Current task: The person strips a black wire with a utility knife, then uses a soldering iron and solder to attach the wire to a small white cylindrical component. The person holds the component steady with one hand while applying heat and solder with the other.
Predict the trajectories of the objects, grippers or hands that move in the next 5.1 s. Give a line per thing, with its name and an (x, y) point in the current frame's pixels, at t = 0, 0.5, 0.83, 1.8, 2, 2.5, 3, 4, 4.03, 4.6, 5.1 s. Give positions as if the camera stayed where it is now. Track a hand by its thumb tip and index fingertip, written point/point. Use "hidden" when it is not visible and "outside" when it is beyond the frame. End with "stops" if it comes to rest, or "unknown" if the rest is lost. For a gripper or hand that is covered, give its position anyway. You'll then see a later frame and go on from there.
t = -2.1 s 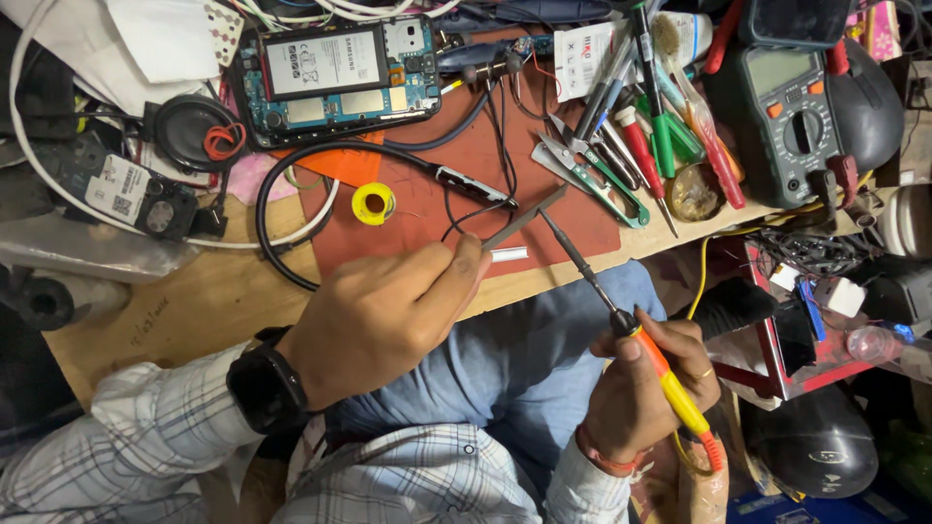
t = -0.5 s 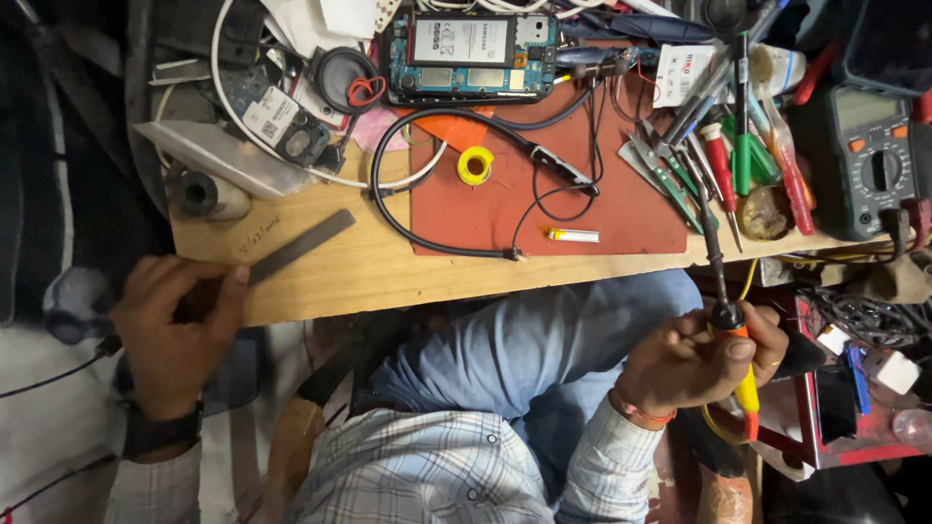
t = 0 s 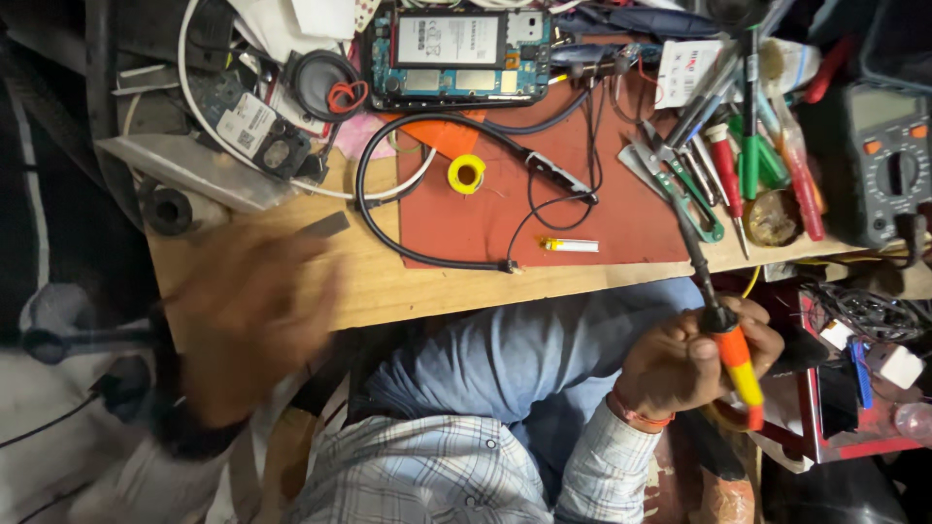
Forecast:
orange and yellow soldering iron: (717, 317) (719, 338) (694, 332) (675, 330) (673, 327) (670, 325) (669, 324) (694, 333) (699, 335) (709, 380) (688, 377)
yellow solder spool: (466, 175) (471, 177) hidden hidden hidden hidden hidden hidden hidden (481, 191) (481, 191)
left hand: (340, 267)/(319, 245) (484, 210)/(487, 193) (487, 211)/(487, 196) (513, 219)/(515, 194) (515, 222)/(516, 199) (521, 221)/(518, 200) (522, 221)/(520, 199) (522, 220)/(520, 199) (523, 221)/(521, 199) (502, 294)/(506, 269) (506, 286)/(507, 276)
right hand: (718, 344)/(746, 326) (725, 359)/(740, 339) (704, 346)/(726, 336) (684, 350)/(712, 331) (685, 344)/(712, 328) (681, 339)/(713, 324) (678, 338)/(709, 325) (704, 352)/(718, 338) (707, 354)/(719, 341) (743, 410)/(739, 388) (729, 395)/(702, 384)

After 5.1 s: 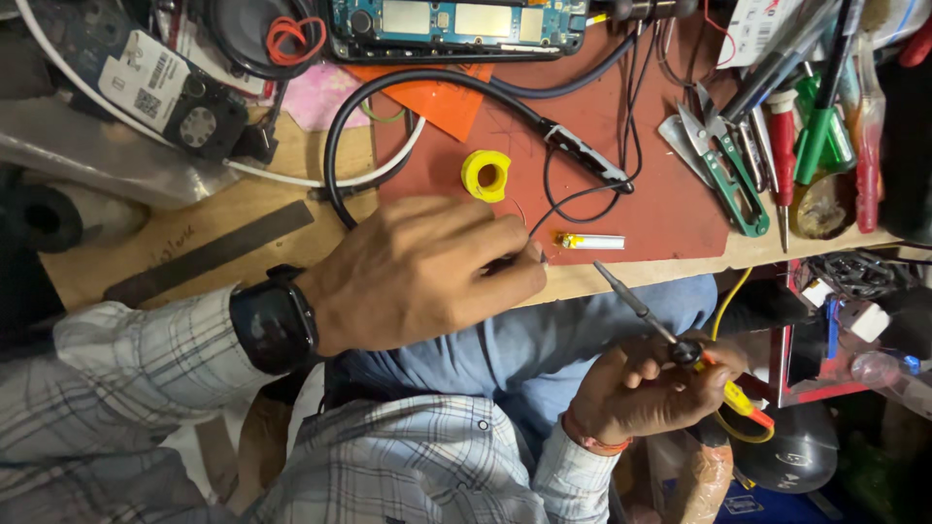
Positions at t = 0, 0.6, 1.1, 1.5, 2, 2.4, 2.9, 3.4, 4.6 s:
left hand: (510, 280)/(511, 269) (523, 287)/(521, 281) (527, 287)/(524, 282) (528, 289)/(534, 280) (526, 289)/(527, 283) (524, 288)/(531, 280) stops

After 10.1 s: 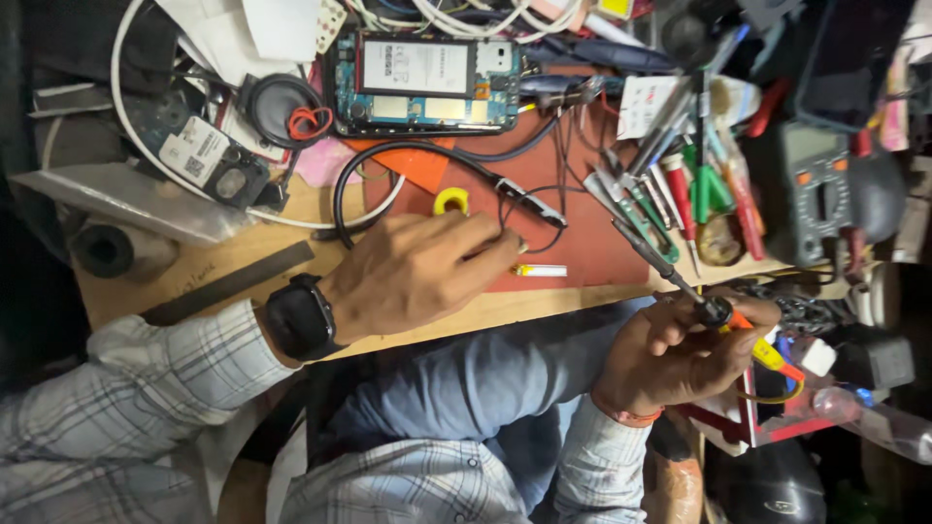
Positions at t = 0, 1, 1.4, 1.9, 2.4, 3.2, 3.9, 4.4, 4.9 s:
orange and yellow soldering iron: (712, 310) (634, 256) (626, 269) (618, 228) (609, 184) (653, 244) (667, 255) (664, 249) (676, 251)
small white battery with yellow end: (542, 271) (542, 271) (541, 272) (533, 249) (525, 212) hidden hidden hidden hidden
black neckband earphone cable: (408, 144) (408, 138) (407, 144) (404, 144) (340, 157) (399, 145) stops
left hand: (481, 265)/(501, 244) (483, 248)/(508, 221) (484, 259)/(510, 232) (488, 241)/(501, 208) (466, 216)/(474, 175) (485, 267)/(519, 221) (484, 275)/(518, 245) stops
right hand: (757, 343)/(724, 321) (609, 285)/(627, 278) (559, 281)/(586, 286) (540, 256)/(576, 253) (526, 220)/(566, 213) (542, 253)/(592, 274) (538, 255)/(597, 275) (543, 256)/(600, 279) (547, 263)/(612, 276)

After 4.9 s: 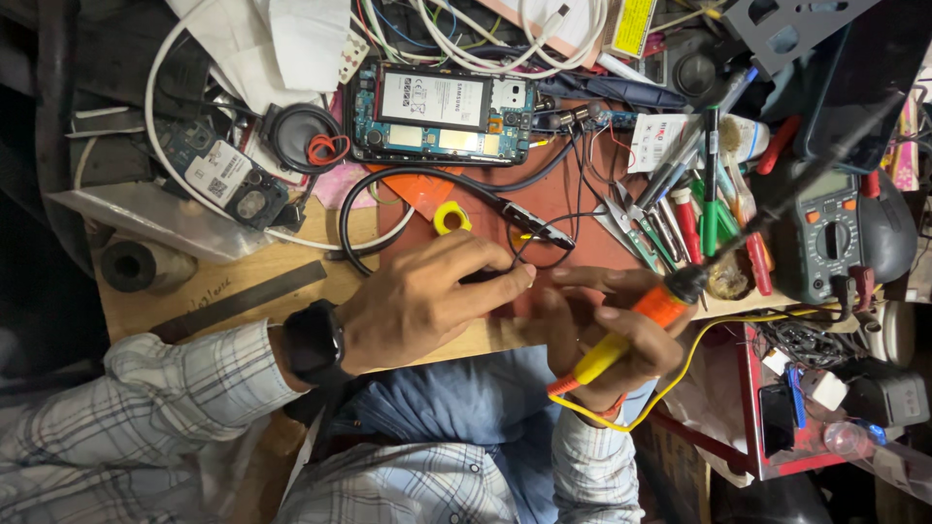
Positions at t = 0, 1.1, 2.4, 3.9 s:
orange and yellow soldering iron: (683, 284) (651, 226) (623, 284) (678, 307)
small white battery with yellow end: hidden (541, 237) (525, 302) (546, 304)
left hand: (491, 301)/(524, 277) (474, 280)/(498, 252) (484, 285)/(503, 261) (503, 320)/(519, 296)
right hand: (553, 288)/(617, 306) (561, 253)/(593, 249) (534, 307)/(566, 319) (563, 305)/(610, 332)

